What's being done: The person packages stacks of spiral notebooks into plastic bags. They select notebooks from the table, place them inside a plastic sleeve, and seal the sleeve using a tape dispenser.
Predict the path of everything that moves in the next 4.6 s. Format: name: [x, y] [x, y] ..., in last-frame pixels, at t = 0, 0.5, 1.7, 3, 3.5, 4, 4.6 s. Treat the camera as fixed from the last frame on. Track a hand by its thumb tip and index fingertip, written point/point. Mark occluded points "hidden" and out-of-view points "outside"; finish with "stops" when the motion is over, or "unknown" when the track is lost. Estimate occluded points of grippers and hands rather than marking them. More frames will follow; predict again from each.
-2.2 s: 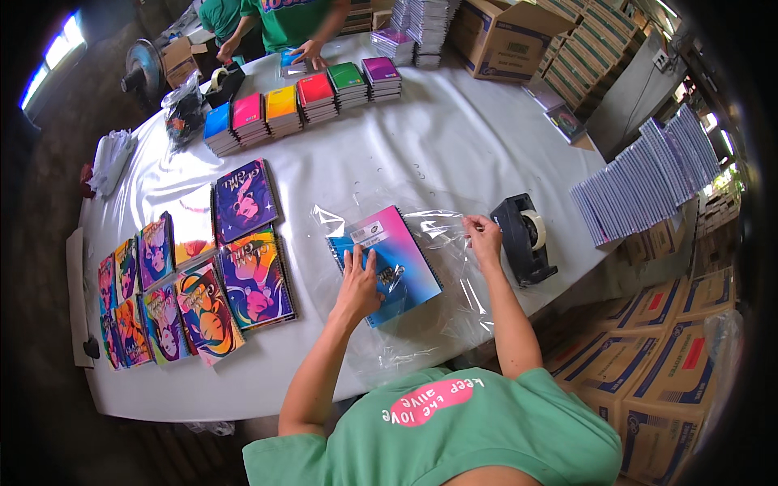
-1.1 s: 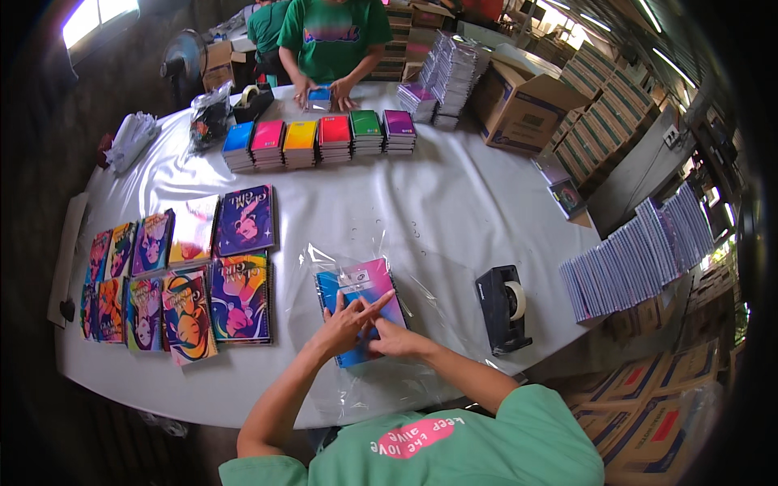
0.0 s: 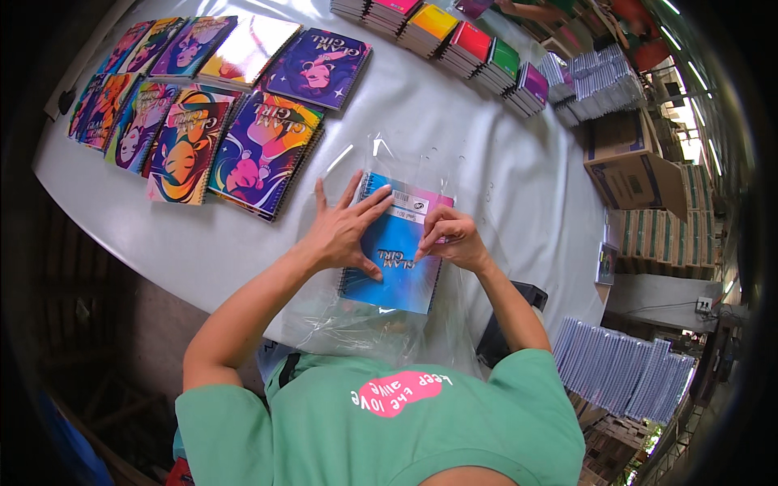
stack of spiral notebooks with blue-pink cover: [396, 247] [399, 248] [396, 241] [392, 244] [403, 248] [404, 291] [415, 304]
clear plastic wrapper: [396, 241] [401, 244] [396, 242] [390, 243] [407, 246] [404, 291] [414, 308]
left hand: [376, 282]/[392, 200] [390, 256]/[395, 199] [370, 251]/[391, 204] [377, 261]/[395, 209] [357, 287]/[337, 209] [359, 292]/[350, 257] [371, 316]/[384, 271]
right hand: [417, 259]/[422, 248] [387, 256]/[395, 195] [510, 383]/[512, 382] [381, 231]/[437, 183] [403, 292]/[465, 247] [409, 317]/[474, 295] [405, 335]/[456, 310]

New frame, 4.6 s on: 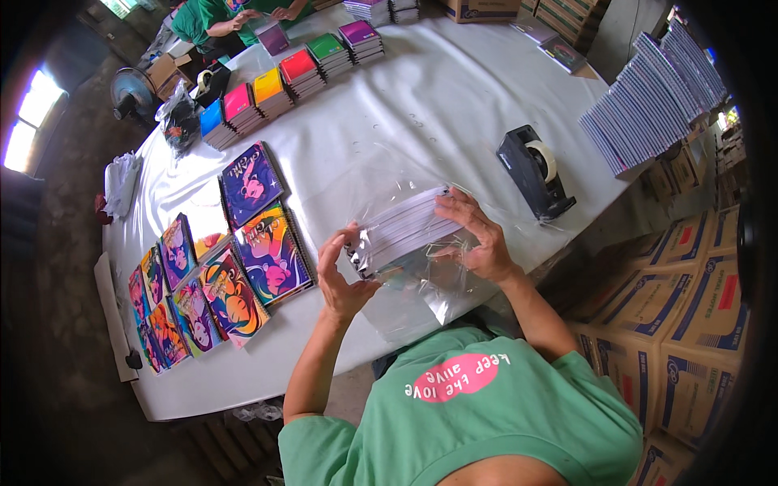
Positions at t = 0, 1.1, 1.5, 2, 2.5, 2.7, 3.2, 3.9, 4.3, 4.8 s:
stack of spiral notebooks with blue-pink cover: [404, 236] [417, 227] [411, 228] [408, 235] [413, 234] [411, 231] [414, 226] [409, 229] [414, 230] [416, 228]
left hand: [399, 271]/[355, 238] [414, 274]/[414, 251] [421, 324]/[379, 305] [394, 301]/[351, 255] [385, 281]/[392, 252] [394, 277]/[420, 247] [397, 308]/[411, 237] [388, 304]/[404, 241] [383, 302]/[411, 239] [377, 305]/[412, 239]
right hand: [438, 260]/[442, 210] [445, 264]/[460, 189] [437, 266]/[448, 184] [467, 261]/[469, 196] [480, 249]/[464, 222] [481, 247]/[447, 219] [511, 209]/[504, 182] [545, 187]/[552, 189] stops

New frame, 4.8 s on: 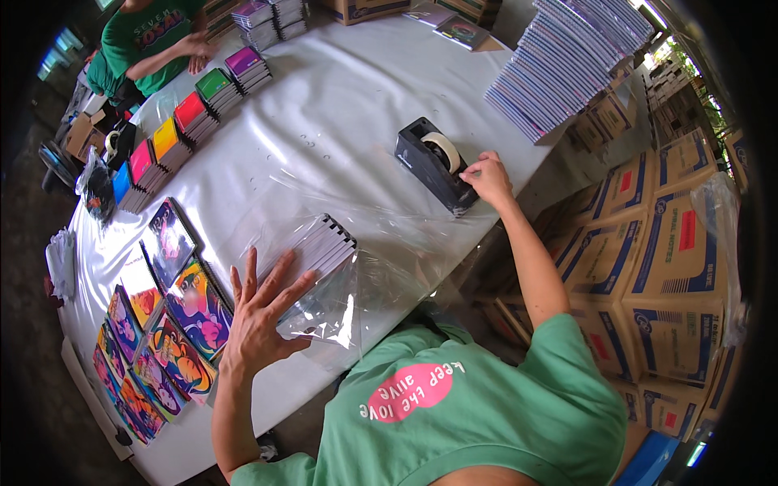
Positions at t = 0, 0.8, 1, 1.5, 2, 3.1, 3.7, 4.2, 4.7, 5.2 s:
clear plastic wrapper: [316, 270] [317, 266] [317, 265] [319, 263] [309, 268] [301, 268] [300, 260] [301, 265] stops
left hand: [299, 346]/[310, 277] [299, 337]/[313, 276] [298, 338]/[311, 278] [305, 342]/[321, 273] [302, 345]/[325, 281] [315, 297]/[278, 276] [258, 233]/[255, 220] [279, 264]/[267, 250] [303, 306]/[309, 306] [297, 297]/[301, 305]
right hand: [460, 176]/[465, 174] [481, 178]/[480, 179] [481, 193]/[492, 182] [497, 198]/[503, 182] [332, 258]/[275, 194] [340, 272]/[333, 260] [310, 249]/[297, 233] [304, 247]/[299, 240] [445, 180]/[437, 167] [489, 181]/[480, 193]

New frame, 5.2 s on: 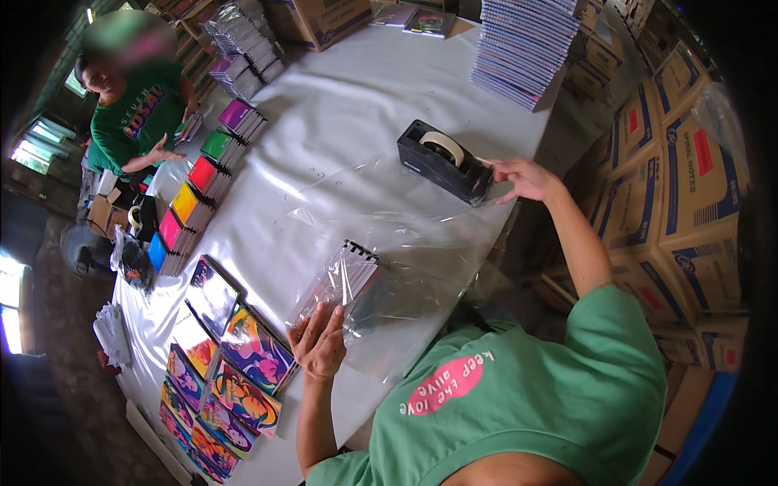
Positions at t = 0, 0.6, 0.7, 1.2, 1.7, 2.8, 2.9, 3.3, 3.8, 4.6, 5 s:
stack of spiral notebooks with blue-pink cover: [340, 287] [337, 291] [336, 291] [346, 294] [376, 288] [343, 304] [340, 307] [348, 304] [345, 301] [353, 284] [353, 286]
clear plastic wrapper: [340, 287] [337, 291] [336, 291] [346, 294] [384, 273] [348, 304] [343, 306] [353, 303] [350, 302] [356, 291] [357, 292]
left hand: [339, 319]/[344, 325] [346, 314]/[321, 331] [348, 314]/[321, 334] [381, 284]/[343, 233] [369, 341]/[319, 319] [421, 348]/[413, 345] [414, 365]/[395, 357] [268, 320]/[267, 293] [350, 366]/[327, 341] [349, 363]/[356, 296] [348, 367]/[358, 296]
right hand: [498, 164]/[494, 177] [401, 282]/[401, 302] [355, 310]/[367, 332] [375, 325]/[386, 327] [424, 267]/[384, 230] [404, 290]/[378, 252] [401, 291]/[373, 253] [396, 296]/[363, 255] [411, 297]/[360, 298] [483, 171]/[485, 175] [506, 168]/[509, 166]

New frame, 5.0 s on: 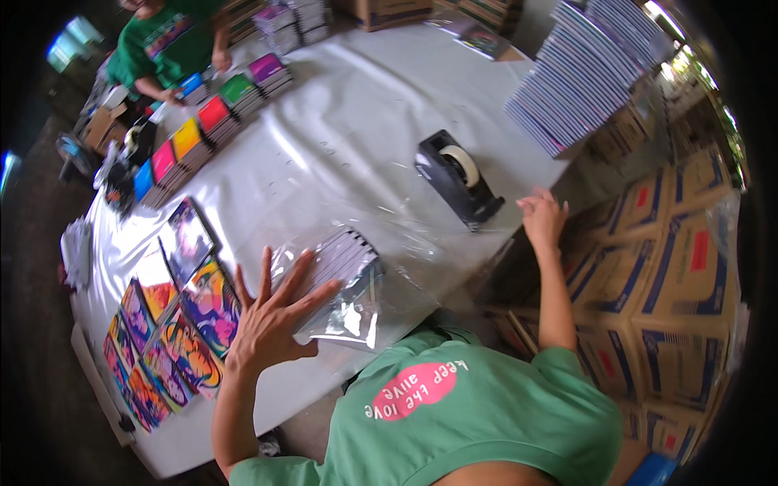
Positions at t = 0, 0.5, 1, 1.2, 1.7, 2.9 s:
clear plastic wrapper: [337, 279] [332, 280] [321, 270] stops
left hand: [307, 351]/[337, 284] [308, 352]/[338, 283] [331, 286]/[316, 270] [329, 286]/[308, 268] [313, 273]/[301, 255] [320, 302]/[335, 291]
right hand: [511, 202]/[513, 201] [362, 232]/[311, 173] [360, 286]/[334, 180] [339, 291]/[338, 188] [333, 245]/[327, 239] [494, 184]/[494, 195]

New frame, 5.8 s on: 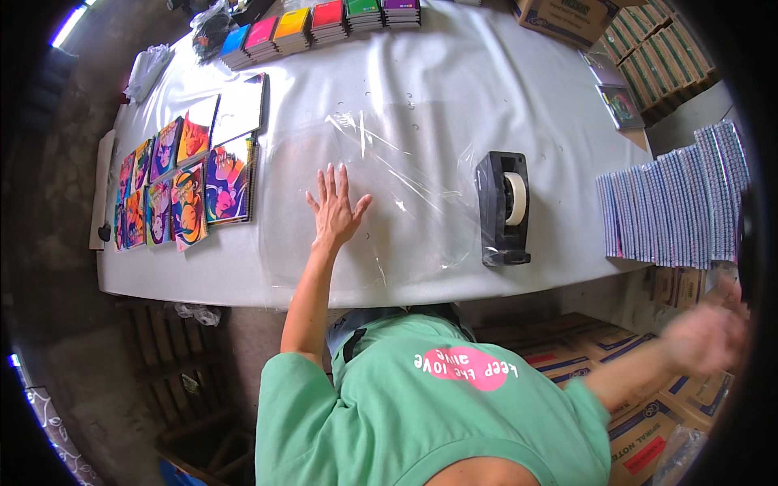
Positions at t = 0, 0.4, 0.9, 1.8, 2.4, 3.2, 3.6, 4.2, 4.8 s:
clear plastic sheet: [371, 200] [361, 198] [380, 205] [368, 195] [309, 199] stops
black tape dispenser: [503, 208] [503, 208] [516, 208] [482, 192] [478, 201] stops
purple and yellow Glam Girl notebook: [229, 180] [229, 180] [229, 180] [229, 180] [236, 175] [118, 278] [160, 270] [161, 271] [151, 282]
orange and pink Glam Girl notebook: [188, 205] [188, 205] [188, 205] [188, 205] [188, 205] [213, 199] [226, 194] [166, 260] [168, 288]
green and violet Glam Girl notebook: [159, 211] [159, 211] [159, 211] [159, 211] [159, 211] [159, 211] [159, 211] [159, 211] [148, 271]
left hand: [373, 201]/[345, 168] [383, 227]/[373, 182] [411, 237]/[433, 176] [439, 206]/[446, 142] [148, 255]/[142, 248] [122, 286]/[122, 264] [154, 278]/[158, 265] [153, 281]/[158, 266] [136, 282]/[143, 265]
right hand: [666, 286]/[676, 249] [413, 222]/[433, 190] [509, 247]/[557, 234] [443, 224]/[505, 209] [245, 217]/[232, 194] [216, 211]/[224, 170] [226, 202]/[245, 179] [153, 240]/[156, 204] [121, 229]/[115, 228]

